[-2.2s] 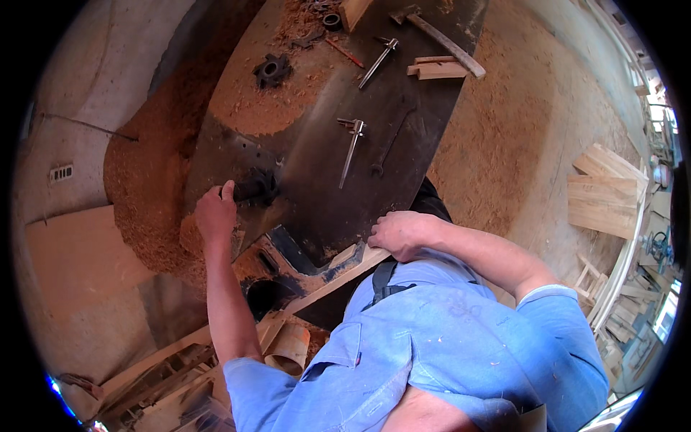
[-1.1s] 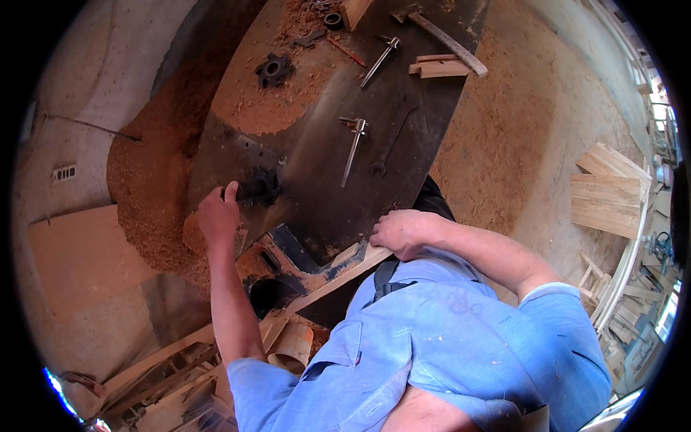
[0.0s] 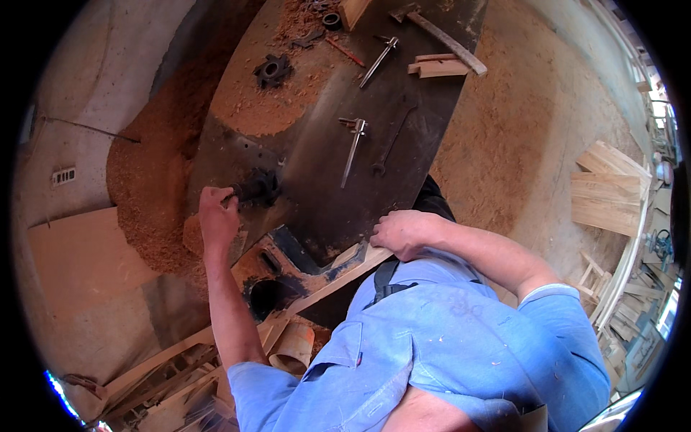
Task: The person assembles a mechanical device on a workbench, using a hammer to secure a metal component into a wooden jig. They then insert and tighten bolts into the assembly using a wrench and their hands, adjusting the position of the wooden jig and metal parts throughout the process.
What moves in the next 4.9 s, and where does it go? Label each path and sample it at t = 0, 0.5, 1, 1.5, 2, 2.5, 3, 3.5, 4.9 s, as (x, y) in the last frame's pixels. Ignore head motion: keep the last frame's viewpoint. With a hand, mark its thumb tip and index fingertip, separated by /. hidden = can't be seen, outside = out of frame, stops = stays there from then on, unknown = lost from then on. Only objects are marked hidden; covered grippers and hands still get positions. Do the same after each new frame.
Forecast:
left hand: (233, 195)/(229, 191) (229, 194)/(227, 190) (234, 195)/(230, 191) (233, 189)/(229, 186) (232, 191)/(231, 187) (232, 196)/(231, 191) (233, 195)/(233, 181) (258, 227)/(246, 222) (260, 229)/(256, 225)
right hand: (399, 249)/(385, 246) (399, 248)/(385, 245) (399, 249)/(384, 246) (398, 249)/(385, 246) (398, 250)/(384, 246) (399, 249)/(386, 246) (401, 250)/(384, 245) (312, 231)/(297, 220) (238, 203)/(241, 195)

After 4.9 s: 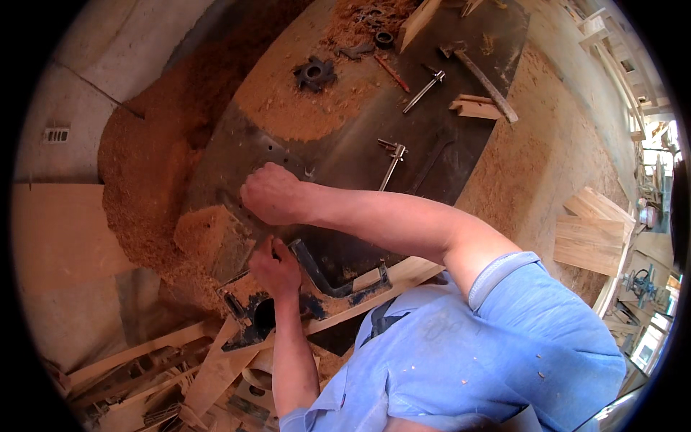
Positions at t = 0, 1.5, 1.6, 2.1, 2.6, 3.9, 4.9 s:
right hand: (257, 210)/(261, 201) (252, 213)/(259, 204) (252, 211)/(259, 203) (252, 209)/(255, 203) (255, 211)/(258, 206) (261, 210)/(263, 204) (273, 197)/(277, 186)

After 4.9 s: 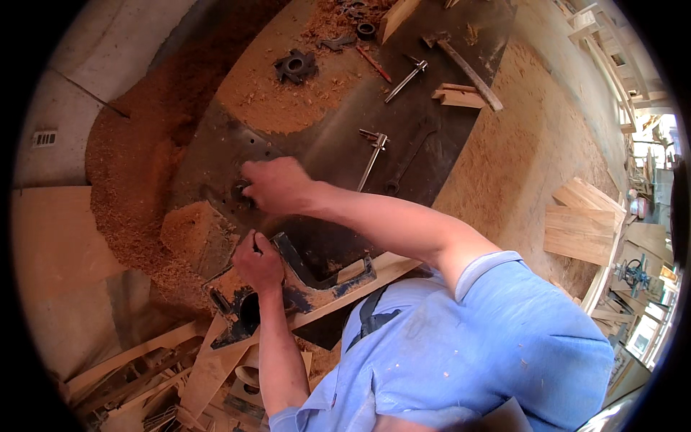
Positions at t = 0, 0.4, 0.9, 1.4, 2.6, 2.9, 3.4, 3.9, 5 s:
dark open-ended wrench: (411, 159) (411, 159) hidden hidden (248, 155) (261, 148) (256, 149) (267, 164) (277, 194)
left hand: (258, 236)/(254, 232) (254, 233)/(249, 230) (249, 231)/(244, 226) (256, 202)/(224, 205) (255, 168)/(245, 176) (262, 168)/(247, 172) (261, 166)/(247, 169) (252, 166)/(244, 175) (238, 202)/(246, 196)
right hand: (255, 190)/(259, 179) (363, 169)/(362, 160) (403, 157)/(395, 149) (441, 154)/(429, 149) (260, 142)/(269, 137) (267, 133)/(277, 134) (258, 138)/(269, 138) (273, 158)/(287, 157) (458, 71)/(454, 58)

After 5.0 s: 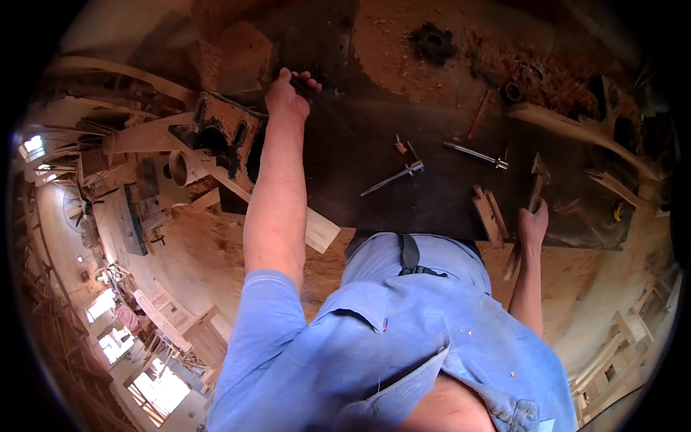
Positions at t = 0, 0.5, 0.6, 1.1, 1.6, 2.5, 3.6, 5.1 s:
dark open-ended wrench: (312, 95) (290, 111) (280, 116) (329, 91) (356, 86) (334, 101) (362, 89) (447, 146)
wooden-handled hammer: (530, 211) (332, 201) (319, 229) (455, 140) (454, 138) (582, 90) (461, 141) (477, 167)
left hand: (284, 69)/(293, 73) (286, 71)/(293, 81) (286, 75)/(287, 89) (307, 75)/(312, 74) (299, 69)/(311, 67) (298, 67)/(301, 65) (319, 65)/(335, 68) (440, 120)/(461, 139)
right hand: (523, 206)/(536, 197) (362, 217)/(358, 207) (341, 237)/(339, 225) (438, 135)/(446, 138) (440, 145)/(449, 145) (568, 67)/(562, 70) (451, 155)/(459, 151) (453, 181)/(453, 151)

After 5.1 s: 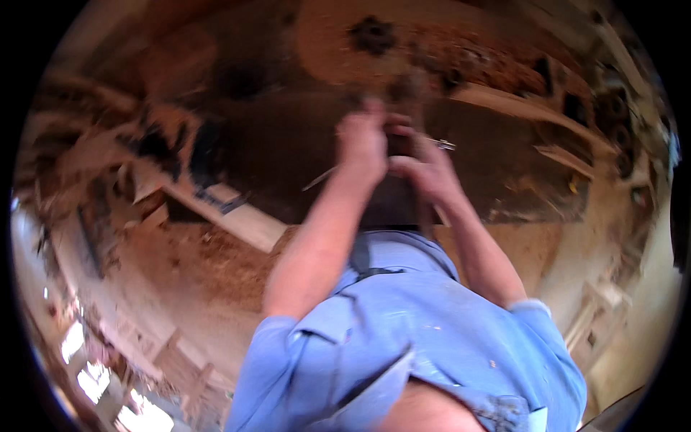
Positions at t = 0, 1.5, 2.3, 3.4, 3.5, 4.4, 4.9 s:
wooden-handled hammer: (419, 146) (515, 170) stops
cast-metal fence with wooden board: (178, 151) (187, 135) (194, 191) (188, 170) (181, 159) (237, 70) (246, 75)
left hand: (378, 104)/(401, 121) (154, 116)/(156, 115) (152, 172)/(154, 181) (143, 148)/(151, 162) (130, 139)/(142, 151) (183, 52)/(181, 82) (196, 59)/(191, 86)
right hand: (395, 162)/(394, 134) (214, 193)/(229, 175) (213, 227)/(228, 223) (191, 197)/(213, 197) (186, 183)/(211, 182) (271, 71)/(289, 88) (284, 72)/(297, 87)

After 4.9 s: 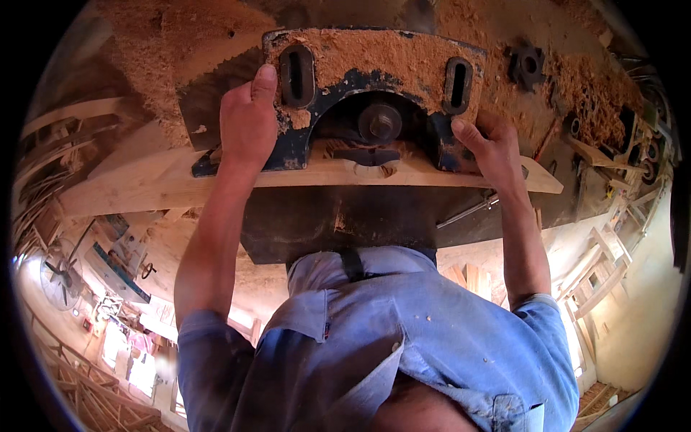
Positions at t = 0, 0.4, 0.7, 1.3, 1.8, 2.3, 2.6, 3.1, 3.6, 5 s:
cast-metal fence with wooden board: (373, 92) (383, 68) (388, 59) (383, 43) (379, 42) (375, 48) (355, 40) (333, 2) (383, 40) (369, 58)
long steel T-handle bolt: (468, 212) (468, 212) (468, 212) (468, 212) (468, 212) (468, 212) (468, 212) (462, 191) (523, 225) (456, 57)
left hand: (273, 64)/(267, 107) (275, 28)/(274, 54) (268, 76)/(261, 85) (255, 70)/(245, 81) (250, 59)/(238, 70) (246, 78)/(236, 90) (220, 88)/(220, 88) (228, 61)/(223, 54) (258, 73)/(256, 79) (262, 74)/(255, 77)
right hand: (455, 118)/(458, 130) (462, 87)/(473, 106) (482, 107)/(487, 109) (483, 91)/(482, 91) (479, 93)/(481, 89) (479, 102)/(479, 101) (464, 107)/(471, 106) (486, 188)/(499, 182) (558, 186)/(582, 186) (490, 46)/(479, 26)

